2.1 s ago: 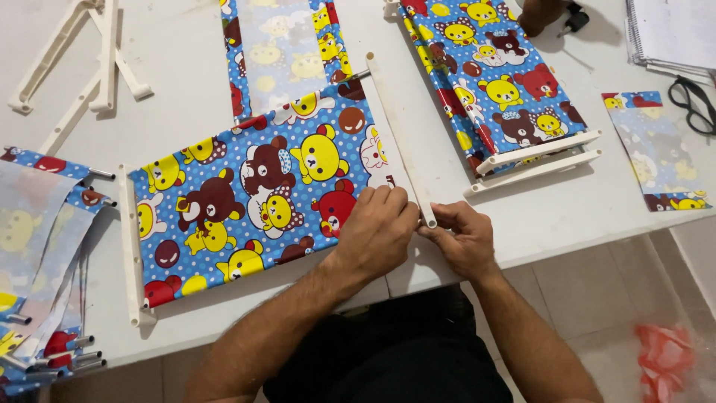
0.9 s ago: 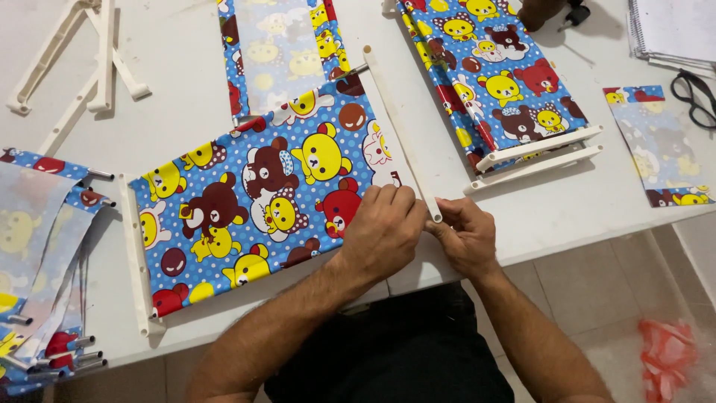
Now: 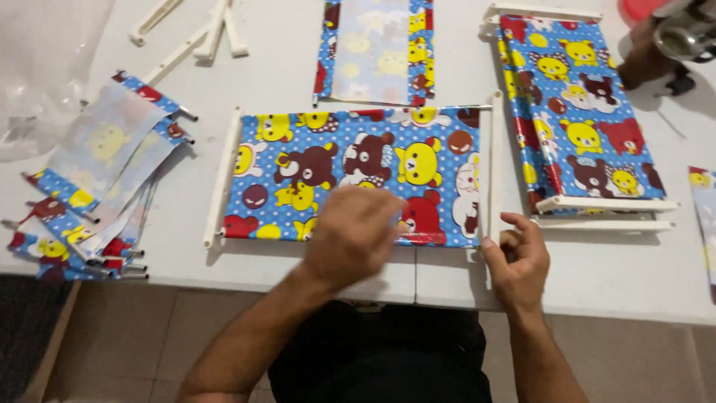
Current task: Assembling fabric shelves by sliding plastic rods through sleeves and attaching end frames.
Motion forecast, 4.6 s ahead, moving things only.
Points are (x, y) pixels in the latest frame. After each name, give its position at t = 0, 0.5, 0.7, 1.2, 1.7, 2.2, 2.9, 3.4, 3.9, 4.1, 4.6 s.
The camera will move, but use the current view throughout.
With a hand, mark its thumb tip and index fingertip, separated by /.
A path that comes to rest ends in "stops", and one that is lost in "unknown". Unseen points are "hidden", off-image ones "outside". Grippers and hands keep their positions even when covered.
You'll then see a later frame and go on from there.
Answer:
bear-print fabric shelf with end frames: (356, 176) (368, 188) (365, 181) (376, 202) (404, 250) (410, 300) (401, 291) (402, 316) (401, 314) (403, 303) (394, 273)
left hand: (398, 218)/(399, 204) (220, 209)/(229, 204) (222, 218)/(232, 211) (232, 220)/(238, 228) (184, 351)/(218, 250) (244, 356)/(253, 294) (96, 342)/(200, 332) (192, 387)/(262, 374) (205, 383)/(261, 370) (95, 392)/(221, 346) (64, 272)/(184, 259)
right hand: (488, 241)/(504, 214) (497, 219)/(490, 211) (493, 218)/(489, 217) (507, 229)/(506, 226) (568, 284)/(550, 246) (554, 318)/(547, 301) (636, 328)/(617, 325) (670, 385)/(598, 361) (648, 372)/(593, 355) (644, 352)/(621, 323) (689, 362)/(622, 278)

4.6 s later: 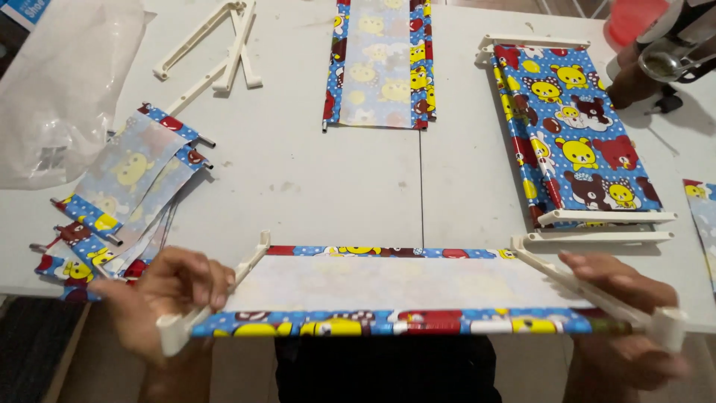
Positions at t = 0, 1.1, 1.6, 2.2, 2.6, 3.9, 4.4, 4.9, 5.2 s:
bear-print fabric shelf with end frames: (397, 289) (396, 320) (539, 127) (572, 130) stops
bear-print fabric panel with rods: (377, 63) (377, 63) (377, 63) (377, 63) (387, 58) (366, 210) (358, 224) stops
white plastic end frame: (235, 47) (235, 47) (235, 47) (235, 47) (235, 47) (235, 47) (241, 36) (239, 24) (373, 181)
right hand: (684, 367)/(615, 287) (592, 336)/(549, 297) (638, 257)/(646, 214) (621, 243)/(645, 230) (521, 278)/(528, 275) (510, 275)/(526, 272) unknown

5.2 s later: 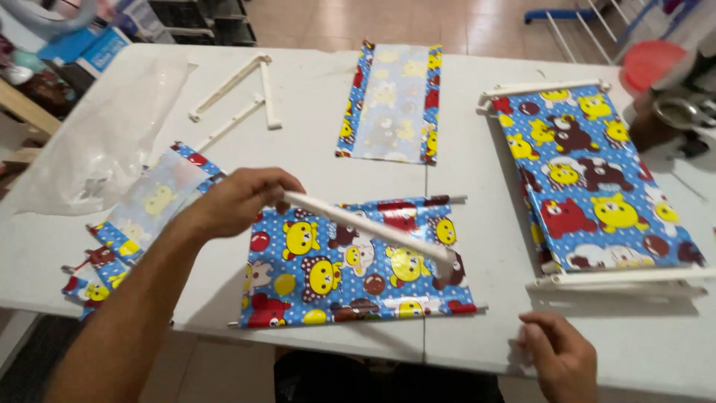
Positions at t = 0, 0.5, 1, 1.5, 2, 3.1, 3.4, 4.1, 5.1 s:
bear-print fabric panel with rods: (356, 264) (355, 262) (339, 260) (332, 252) (326, 254) (325, 256) (324, 258) (323, 244) (316, 230)
white plastic end frame: (367, 227) (515, 344) (519, 258) (480, 242) (475, 248) (453, 254) (446, 256) (450, 241) (432, 228)
left hand: (281, 191)/(302, 195) (426, 222)/(426, 201) (415, 222)/(413, 208) (419, 187)/(412, 190) (417, 190)/(412, 195) (420, 205)/(414, 205) (419, 205)/(414, 204) (437, 301)/(436, 294) (430, 280)/(428, 280)
right hand: (527, 331)/(519, 321) (494, 305)/(493, 262) (518, 204)/(510, 175) (483, 197)/(482, 176) (477, 204)/(474, 177) (459, 216)/(462, 180) (452, 214)/(457, 180) (447, 202)/(459, 178) (442, 302)/(456, 271)

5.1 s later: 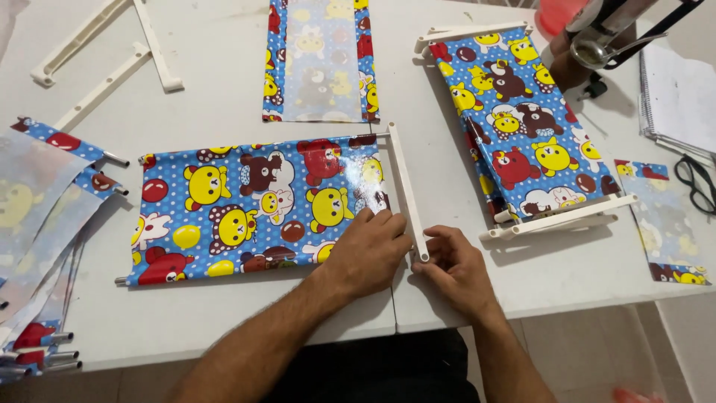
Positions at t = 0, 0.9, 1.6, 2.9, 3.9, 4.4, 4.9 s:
bear-print fabric panel with rods: (263, 209) (267, 213) (273, 210) (328, 105) (362, 104) (333, 218) (341, 213)
white plastic end frame: (407, 193) (411, 192) (414, 190) (407, 301) (331, 298) (179, 282) (204, 228)
left hand: (407, 247)/(403, 247) (419, 248)/(411, 249) (419, 242)/(423, 245) (289, 254)/(289, 225) (252, 204)/(253, 175) (226, 163)/(237, 147) (207, 96)/(188, 90)
right hand: (419, 266)/(428, 232) (422, 266)/(434, 240) (428, 255)/(430, 242) (461, 277)/(454, 224) (400, 230)/(402, 201) (443, 303)/(436, 283) (449, 286)/(454, 292)

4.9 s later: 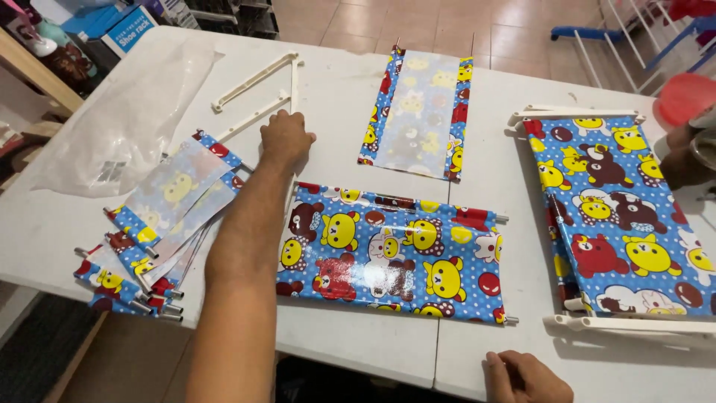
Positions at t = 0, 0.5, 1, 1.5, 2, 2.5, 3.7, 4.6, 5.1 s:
bear-print fabric panel with rods: (392, 252) (392, 252) (381, 256) (362, 264) (355, 224) (351, 226) (349, 229) stops
white plastic end frame: (288, 210) (288, 210) (288, 210) (288, 210) (264, 198) (259, 179) (252, 193) (249, 213) (249, 213)
white plastic end frame: (294, 90) (362, 182) (580, 336) (533, 245) (518, 248) (509, 256) (485, 251) (477, 265) (470, 259)
left hand: (312, 134)/(299, 127) (329, 229)/(340, 227) (399, 315)/(402, 304) (450, 239)/(442, 227) (448, 185)/(441, 183) (459, 185)/(455, 181) (455, 189)/(451, 187) (456, 305)/(453, 304) (460, 316)/(456, 310)
right hand: (485, 350)/(490, 360) (480, 349)/(479, 336) (552, 317)/(551, 282) (528, 218)/(521, 197) (517, 214)/(524, 187) (516, 226)/(521, 186) (494, 222)/(506, 186) (465, 243)/(490, 221) (464, 338)/(481, 313)

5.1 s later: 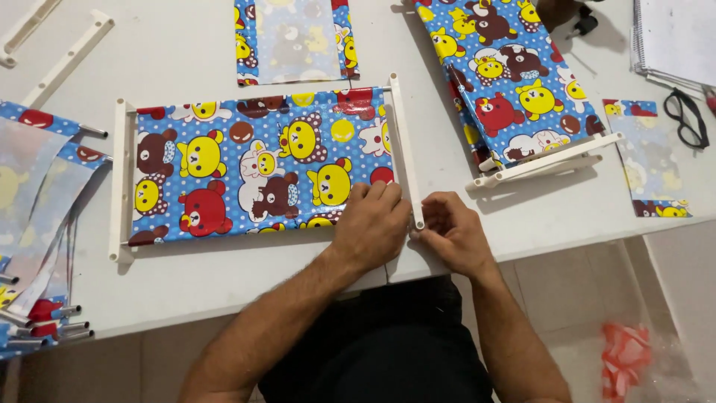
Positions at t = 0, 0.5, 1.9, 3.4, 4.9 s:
bear-print fabric panel with rods: (263, 166) (260, 175) (262, 177) (311, 197) (318, 186)
white plastic end frame: (117, 179) (117, 179) (114, 198) (149, 211) (115, 228)
white plastic end frame: (406, 152) (405, 148) (404, 158) (441, 173) (473, 142)
left hand: (408, 214)/(403, 210) (415, 214)/(407, 208) (417, 216)/(410, 214) (155, 256)/(151, 228) (106, 291)/(109, 210)
right hand: (417, 232)/(426, 205) (419, 230)/(428, 194) (407, 231)/(417, 207) (444, 185)/(448, 164) (477, 195)/(489, 137)

